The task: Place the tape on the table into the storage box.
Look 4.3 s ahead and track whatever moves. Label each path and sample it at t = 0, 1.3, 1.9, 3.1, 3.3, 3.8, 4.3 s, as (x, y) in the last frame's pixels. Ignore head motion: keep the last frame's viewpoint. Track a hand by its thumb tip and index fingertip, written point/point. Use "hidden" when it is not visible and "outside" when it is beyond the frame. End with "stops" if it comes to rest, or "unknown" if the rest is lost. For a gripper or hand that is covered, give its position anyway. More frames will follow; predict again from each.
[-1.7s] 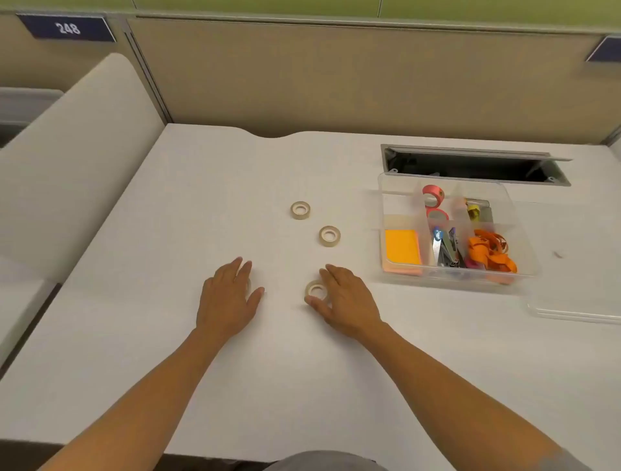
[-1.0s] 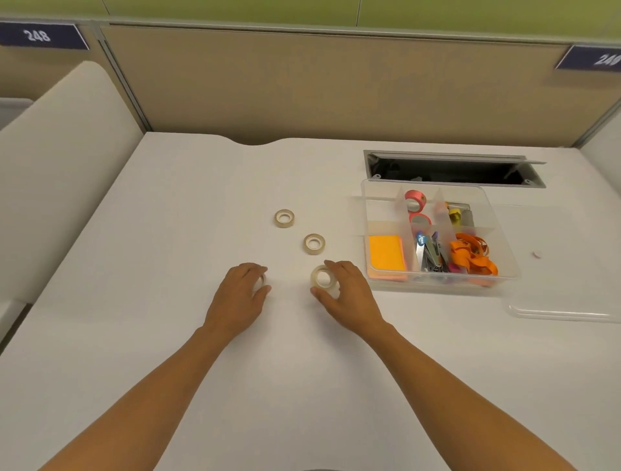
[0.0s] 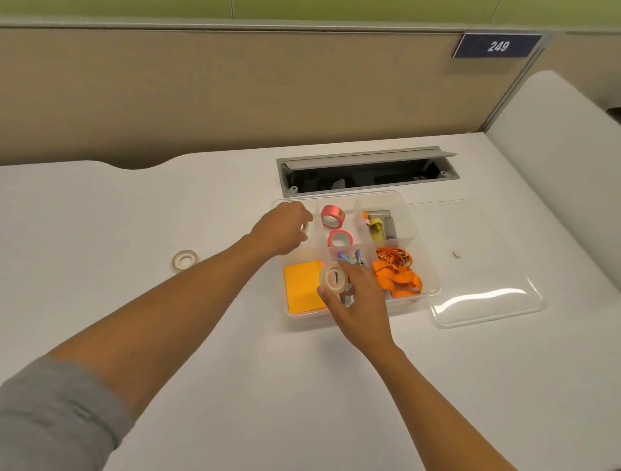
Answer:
clear tape roll: (336, 279) (295, 215) (289, 226) stops
clear tape roll: (304, 227) (292, 245) stops
clear tape roll: (185, 260) (185, 260) (185, 260) (185, 260) (185, 260) (186, 269) (187, 278)
left hand: (308, 235)/(311, 215) (280, 236)/(269, 222) (281, 237)/(270, 223) (282, 236)/(270, 223) (282, 235)/(270, 223) (208, 256)/(200, 228) (189, 287)/(190, 263)
right hand: (321, 285)/(338, 260) (285, 224)/(296, 207) (280, 233)/(294, 225) (297, 244)/(295, 229) (296, 243)/(295, 228) (228, 248)/(232, 236) (219, 303)/(221, 280)

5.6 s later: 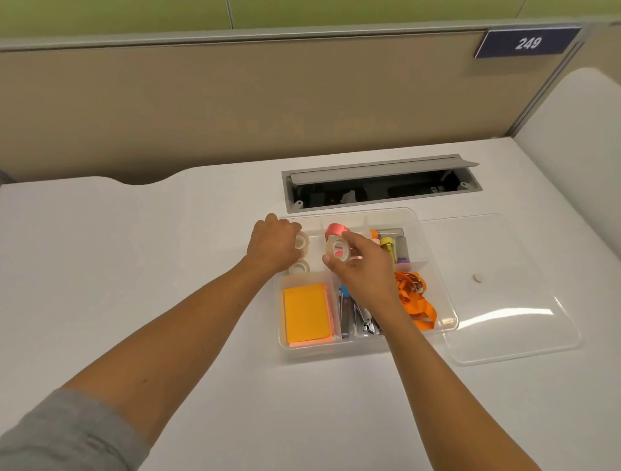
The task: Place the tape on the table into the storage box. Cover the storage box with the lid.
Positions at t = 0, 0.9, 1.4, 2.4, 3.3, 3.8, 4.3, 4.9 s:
clear tape roll: (338, 250) (297, 247) (293, 263) stops
left hand: (303, 248)/(295, 233) (263, 245)/(255, 239) (277, 258)/(273, 255) (277, 259)/(272, 256) (275, 256)/(270, 253) (278, 258)/(272, 254) (278, 258)/(271, 256) (279, 285)/(262, 273)
right hand: (325, 253)/(339, 235) (283, 253)/(298, 235) (277, 272)/(300, 249) (299, 262)/(306, 246) (288, 249)/(301, 239) (284, 251)/(298, 239) (282, 250)/(298, 238) (435, 268)/(453, 255)

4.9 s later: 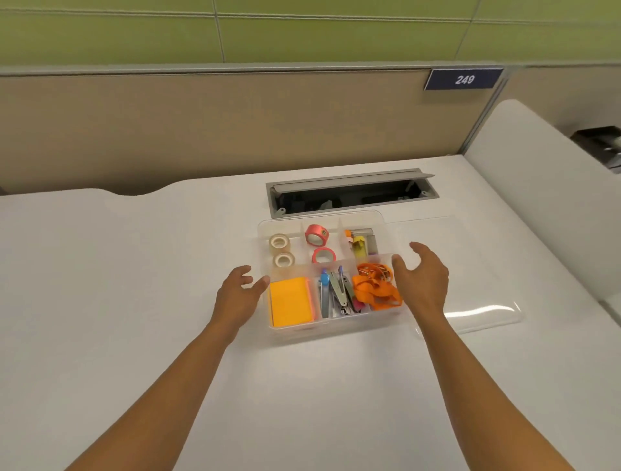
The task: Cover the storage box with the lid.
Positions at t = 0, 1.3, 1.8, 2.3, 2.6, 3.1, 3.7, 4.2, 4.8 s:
clear plastic box lid: (452, 272) (451, 271) (432, 180) (337, 260) (332, 259) (338, 262) (332, 267) stops
left hand: (267, 273)/(251, 267) (273, 301)/(265, 292) (257, 260)/(254, 265) (226, 242)/(246, 251) (247, 274)/(253, 266) (268, 267)/(262, 261) (266, 273)/(258, 264) (263, 272)/(259, 256) (286, 236)/(263, 219)
right hand: (398, 254)/(413, 244) (476, 310)/(484, 303) (484, 243)/(492, 253) (421, 253)/(415, 243) (421, 254)/(416, 238) (412, 250)/(411, 241) (401, 254)/(398, 244) (402, 253)/(397, 245) (374, 229)/(381, 217)

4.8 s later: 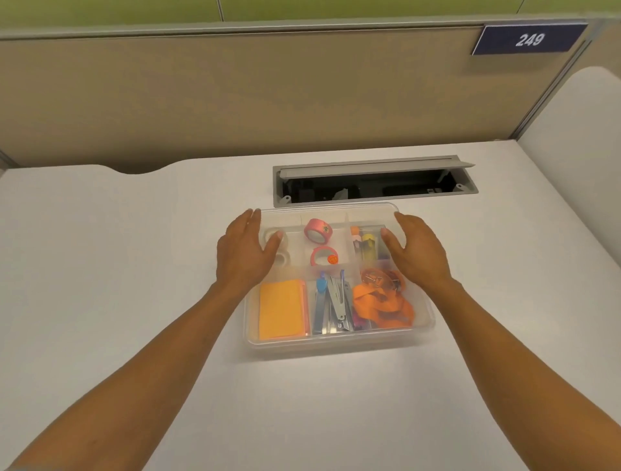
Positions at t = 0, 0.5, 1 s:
left hand: (278, 231)/(255, 210) (297, 234)/(262, 207) (287, 236)/(255, 206)
right hand: (384, 229)/(396, 214) (367, 224)/(386, 202) (387, 226)/(402, 204)

